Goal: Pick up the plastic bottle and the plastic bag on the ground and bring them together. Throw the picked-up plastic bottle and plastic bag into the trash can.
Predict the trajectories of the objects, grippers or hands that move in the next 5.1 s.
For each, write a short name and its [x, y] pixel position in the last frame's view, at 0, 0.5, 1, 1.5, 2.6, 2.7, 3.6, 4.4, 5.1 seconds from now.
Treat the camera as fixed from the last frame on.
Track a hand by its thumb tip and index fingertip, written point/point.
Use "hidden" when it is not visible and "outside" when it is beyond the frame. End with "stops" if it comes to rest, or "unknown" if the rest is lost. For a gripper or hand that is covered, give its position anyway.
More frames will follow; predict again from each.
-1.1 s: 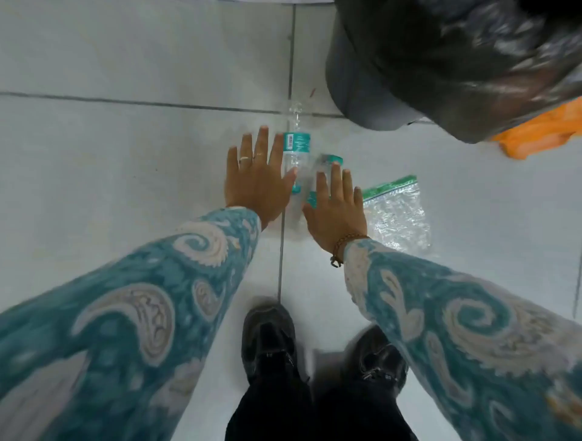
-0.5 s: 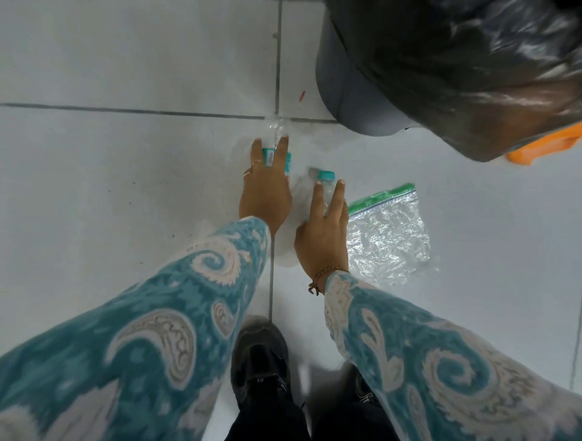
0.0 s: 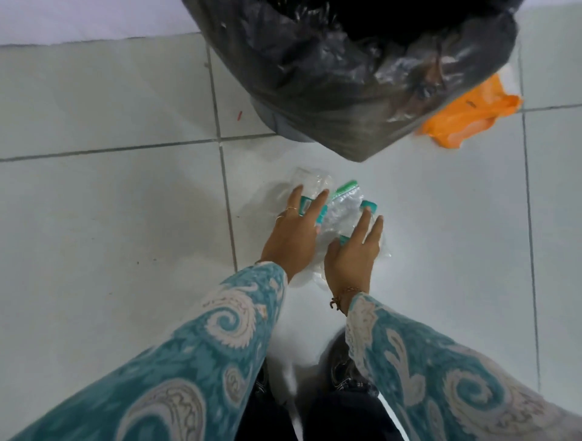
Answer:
clear plastic bottle with teal label: [309, 208] [332, 223] [332, 220] [355, 235] [477, 44] [482, 43] [457, 125] outside hidden
clear plastic bottle with teal label: [353, 237] [355, 240] [357, 239] [389, 249] [491, 66] [492, 70] [484, 124] outside hidden
clear zip bag with green seal: [341, 218] [341, 218] [346, 219] [371, 227] [492, 41] [493, 42] [463, 113] outside hidden
orange Fanta plastic wrapper: [468, 111] [468, 111] [468, 111] [468, 111] [468, 111] [468, 111] [480, 118] outside hidden
left hand: [318, 225]/[323, 186] [344, 223]/[329, 190] [342, 218]/[323, 189] [378, 216]/[341, 186] [513, 11]/[466, 13] [515, 7]/[472, 1] [469, 96]/[419, 86] outside/[554, 9] unknown
right hand: [339, 239]/[366, 205] [361, 236]/[394, 238] [353, 226]/[366, 226] [392, 230]/[412, 220] [513, 58]/[525, 69] [510, 59]/[525, 68] [469, 124]/[492, 104] outside unknown

